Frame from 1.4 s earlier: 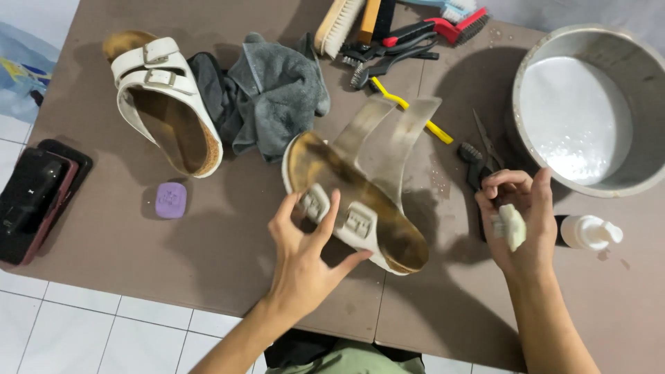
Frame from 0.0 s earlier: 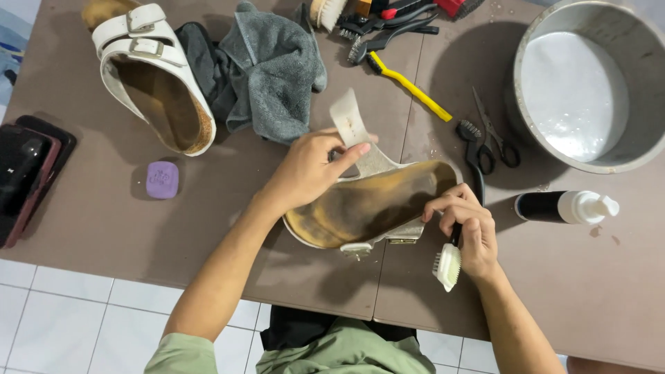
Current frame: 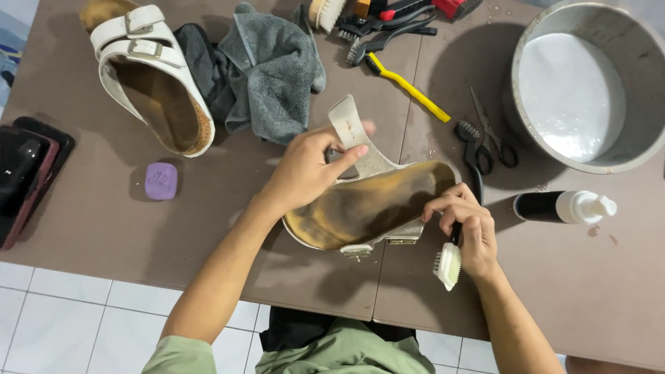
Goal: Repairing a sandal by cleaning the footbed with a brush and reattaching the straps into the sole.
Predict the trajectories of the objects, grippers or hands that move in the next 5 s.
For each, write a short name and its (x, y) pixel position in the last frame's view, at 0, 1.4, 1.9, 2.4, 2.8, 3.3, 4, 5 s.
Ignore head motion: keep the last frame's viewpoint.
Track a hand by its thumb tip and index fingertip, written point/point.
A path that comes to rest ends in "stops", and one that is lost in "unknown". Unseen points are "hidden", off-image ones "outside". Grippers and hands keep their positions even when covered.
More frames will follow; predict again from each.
white sandal with unbuckled straps: (372, 204) (351, 225) (366, 224) (379, 216) (380, 216) (373, 224) (374, 218) (384, 213)
white-headed brush with dark handle: (450, 255) (400, 190) (401, 189) (434, 158) (443, 151) (398, 197) (416, 184) (433, 156)
left hand: (379, 151)/(365, 149) (362, 169)/(363, 154) (359, 175)/(363, 159) (359, 178)/(357, 162) (359, 177)/(355, 167) (364, 181)/(361, 170) (370, 174)/(367, 165) (368, 172)/(364, 161)
right hand: (478, 221)/(446, 241) (377, 210)/(397, 180) (376, 204)/(397, 179) (413, 172)/(437, 152) (422, 161)/(443, 140) (375, 219)/(381, 185) (386, 204)/(418, 186) (410, 168)/(434, 149)

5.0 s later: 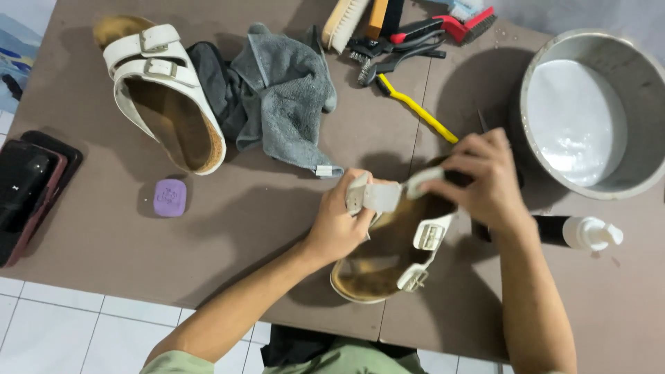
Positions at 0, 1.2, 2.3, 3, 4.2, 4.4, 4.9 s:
white sandal with unbuckled straps: (395, 237) (396, 236) (390, 246) (384, 240) (377, 235) (375, 233) (380, 229)
white-headed brush with dark handle: (443, 179) (441, 181) (414, 210) (435, 201) (486, 241) stops
left hand: (379, 195)/(376, 184) (379, 197)/(380, 190) (381, 194)/(381, 185) (381, 197)/(384, 185) (369, 188)/(370, 167) (364, 175)/(326, 112) (369, 168)/(388, 170)
right hand: (420, 190)/(444, 172) (418, 190)/(439, 174) (394, 226)/(411, 204) (410, 213)/(438, 196) (386, 292)/(406, 212) (389, 271)/(416, 250) (376, 290)/(419, 236)

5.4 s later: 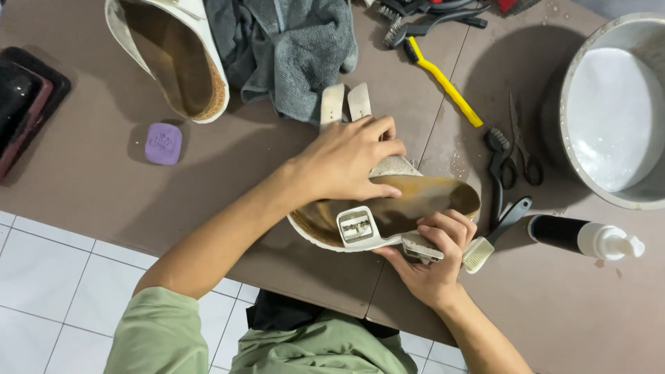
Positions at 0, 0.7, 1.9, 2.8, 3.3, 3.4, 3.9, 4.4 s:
left hand: (399, 198)/(395, 158) (394, 182)/(398, 160) (372, 179)/(403, 153) (384, 177)/(397, 156) (373, 176)/(371, 174) (374, 176)/(374, 178) (378, 172)/(373, 173) (356, 176)/(362, 182)

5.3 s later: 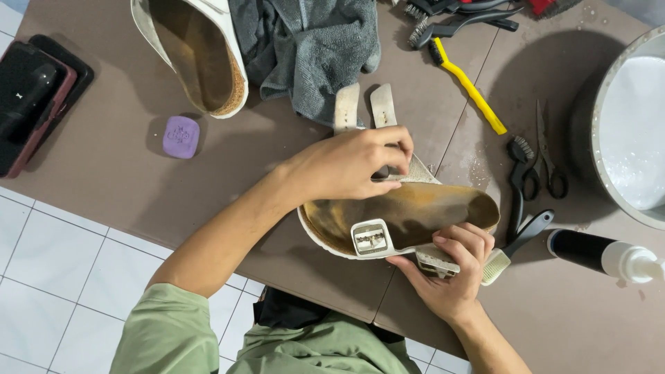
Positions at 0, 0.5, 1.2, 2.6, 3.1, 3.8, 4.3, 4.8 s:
left hand: (399, 187)/(400, 174) (399, 158)/(392, 169) (388, 173)/(387, 178) (419, 159)/(423, 152) (416, 180)/(420, 161) (411, 182)/(420, 161) (411, 163)/(421, 161) (407, 202)/(415, 152)
right hand: (390, 257)/(444, 242) (390, 257)/(444, 242) (389, 256)/(442, 243) (388, 256)/(432, 244) (388, 256)/(432, 244) (388, 258)/(431, 248) (388, 259)/(431, 251) (525, 232)/(515, 223)

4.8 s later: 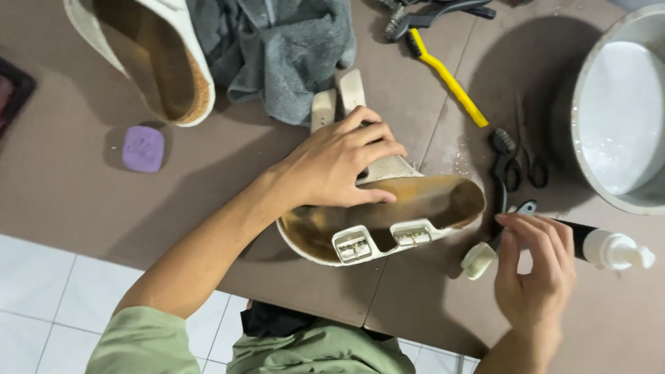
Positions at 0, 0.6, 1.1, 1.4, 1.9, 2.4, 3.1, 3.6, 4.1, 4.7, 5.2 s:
white sandal with unbuckled straps: (381, 216) (382, 222) (379, 224) (383, 224) (389, 223) (399, 216) (401, 200) (392, 208) (367, 221) (371, 222) (370, 226)
white-headed brush with dark handle: (495, 243) (504, 226) (453, 193) (436, 193) (436, 184) (466, 162) (466, 200) (459, 152) (444, 180) (476, 150) (445, 173)
left hand: (394, 205)/(399, 152) (399, 209)/(403, 159) (404, 174)/(395, 162) (408, 171)/(394, 173) (406, 169)/(402, 170) (403, 167)/(396, 172) (391, 165)/(381, 172) (402, 172)/(397, 156) (386, 195)/(391, 169) (385, 191)/(388, 169) (381, 202)/(395, 169)
right hand: (514, 229)/(503, 220) (518, 227)/(512, 221) (430, 208)/(450, 184) (413, 218)/(432, 184) (408, 213)/(436, 177) (432, 172)/(476, 155) (469, 198)/(461, 186) (444, 173)/(464, 143) (419, 187)/(440, 163) (450, 162)/(479, 140) (423, 186)/(447, 164)

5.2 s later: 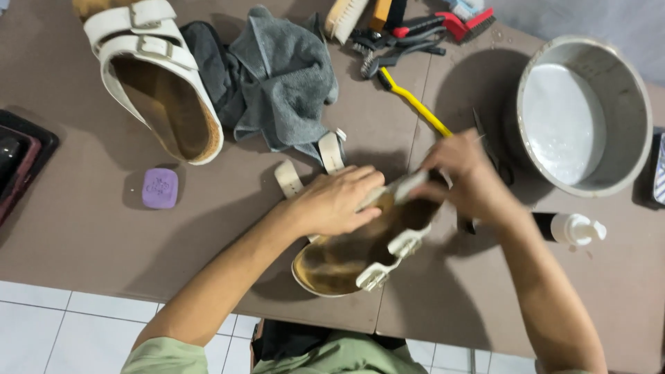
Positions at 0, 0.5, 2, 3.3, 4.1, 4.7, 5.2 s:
white sandal with unbuckled straps: (368, 237) (360, 248) (364, 253) (367, 254) (374, 248) (374, 255) (381, 255)
white-headed brush with dark handle: (426, 182) (414, 205) (418, 214) (420, 222) (435, 200) (427, 217) (459, 201)
left hand: (375, 214)/(383, 184) (378, 221)/(384, 195) (377, 242)/(388, 198) (381, 247)/(393, 202) (383, 247)/(396, 202) (382, 248)/(396, 204) (383, 248)/(394, 209)
right hand: (409, 196)/(426, 174) (397, 219)/(411, 197) (395, 230)/(415, 209) (399, 237)/(414, 215) (422, 218)/(435, 195) (407, 234)/(423, 212) (440, 208)/(465, 194)

